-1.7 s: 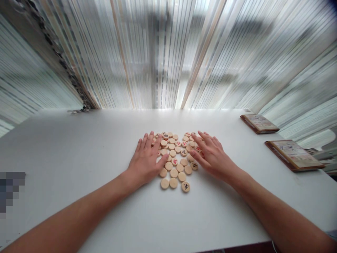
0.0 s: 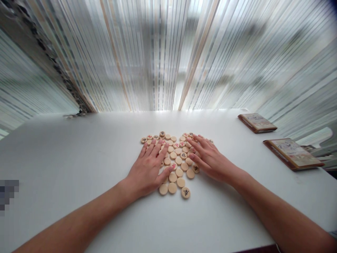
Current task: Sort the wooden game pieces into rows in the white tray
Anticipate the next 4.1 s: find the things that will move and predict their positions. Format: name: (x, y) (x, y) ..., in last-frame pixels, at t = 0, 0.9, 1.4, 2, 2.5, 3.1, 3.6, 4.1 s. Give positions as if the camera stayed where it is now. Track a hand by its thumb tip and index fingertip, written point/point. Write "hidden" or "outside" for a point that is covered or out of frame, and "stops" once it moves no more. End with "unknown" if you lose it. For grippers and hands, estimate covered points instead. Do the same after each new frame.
left hand: (172, 167)/(169, 145) (168, 162)/(163, 142) unknown
right hand: (189, 155)/(185, 140) (197, 148)/(196, 133) (205, 156)/(201, 135) (206, 165)/(202, 133) (192, 161)/(189, 139) (181, 157)/(180, 139) (179, 154)/(175, 134) (189, 199)/(186, 152)

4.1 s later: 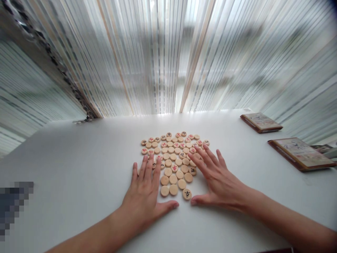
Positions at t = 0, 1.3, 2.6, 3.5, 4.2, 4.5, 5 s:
pile of round wooden game pieces: (174, 160) (174, 149) (171, 141) (172, 141) (172, 141) (172, 140) (169, 140)
left hand: (177, 204)/(161, 160) (176, 175)/(164, 141) (174, 163)/(166, 134) (174, 161)/(165, 134) (173, 162)/(167, 134) (172, 160)/(167, 133) (162, 150)/(164, 150)
right hand: (192, 201)/(188, 153) (186, 170)/(184, 137) (177, 162)/(176, 132) (178, 162)/(177, 133) (177, 160)/(177, 132) (178, 162)/(177, 133) (188, 146)/(185, 143)

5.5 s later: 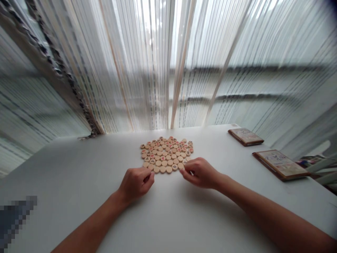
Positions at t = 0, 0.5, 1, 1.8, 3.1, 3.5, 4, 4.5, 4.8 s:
printed Chinese chess box lid: (280, 164) (280, 164) (280, 164) (267, 161) (178, 199) (176, 199) (178, 194) (246, 176) (274, 171)
left hand: (151, 173)/(144, 184) (161, 192)/(153, 199) (161, 191)/(152, 199) (161, 190)/(153, 197) (155, 182)/(152, 190) (155, 180)/(151, 189) (155, 180)/(152, 189) (155, 180)/(153, 188) (156, 179)/(154, 184)
right hand: (181, 171)/(193, 180) (176, 193)/(184, 197) (217, 178)/(222, 184) (257, 165)/(278, 156) (190, 230)/(173, 180) (189, 226)/(171, 178) (190, 223)/(176, 174) (260, 175)/(239, 167) (288, 177)/(282, 168)

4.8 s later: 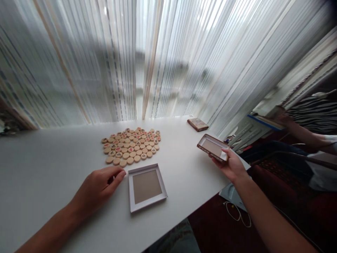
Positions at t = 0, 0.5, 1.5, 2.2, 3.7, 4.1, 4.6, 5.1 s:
round wooden piece with black character: hidden hidden hidden hidden (145, 133) (143, 134) (144, 134) (130, 169)
left hand: (125, 174)/(122, 180) (125, 174)/(123, 179) (130, 178)/(130, 171) (129, 182)/(130, 178) (121, 166)/(120, 172) (122, 167)/(120, 173) (123, 166)/(122, 172) (129, 168)/(130, 169)
right hand: (220, 150)/(217, 145) (225, 145)/(223, 146) (193, 151)/(196, 144) (150, 143)/(156, 152) (143, 133)/(145, 130) (142, 133)/(144, 131) (138, 136)/(143, 134) (129, 172)/(130, 166)

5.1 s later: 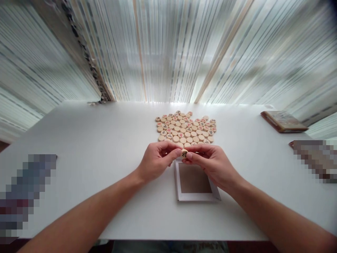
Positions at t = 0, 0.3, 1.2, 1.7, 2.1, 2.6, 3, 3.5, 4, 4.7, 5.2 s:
round wooden piece with black character: (184, 153) (186, 156) (189, 158) (190, 157) (190, 155) (191, 156) (191, 158) (192, 162) (192, 159) (192, 160) (191, 157)
left hand: (184, 152)/(183, 152) (187, 155)/(186, 155) (190, 160)/(189, 157) (191, 158)/(191, 153) (192, 159)/(191, 149) (196, 166)/(194, 151) (193, 166)/(192, 153) (193, 172)/(200, 163) (194, 167)/(193, 155) (196, 169)/(194, 157) (192, 164)/(190, 155)
right hand: (186, 156)/(184, 149) (188, 159)/(185, 152) (189, 160)/(190, 156) (193, 158)/(189, 151) (194, 155)/(190, 148) (191, 163)/(190, 152) (191, 166)/(189, 154) (191, 169)/(194, 165) (192, 164)/(189, 156) (192, 163)/(192, 159) (192, 167)/(192, 155)

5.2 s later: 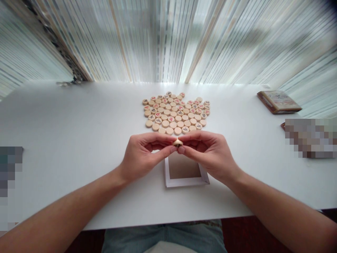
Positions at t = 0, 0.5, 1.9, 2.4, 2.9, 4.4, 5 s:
round wooden piece with black character: (178, 143) (178, 142) (177, 142) (176, 143) (177, 144) (181, 151) (177, 147)
left hand: (179, 150)/(177, 141) (177, 149)/(177, 139) (177, 150)/(177, 137) (180, 154)/(176, 139) (180, 152)/(177, 141) (181, 159)/(188, 145) (173, 149)/(176, 146)
right hand: (178, 154)/(179, 141) (177, 150)/(179, 139) (177, 152)/(177, 135) (176, 154)/(173, 137) (178, 144)/(173, 155) (177, 158)/(180, 156) (178, 155)/(175, 140)

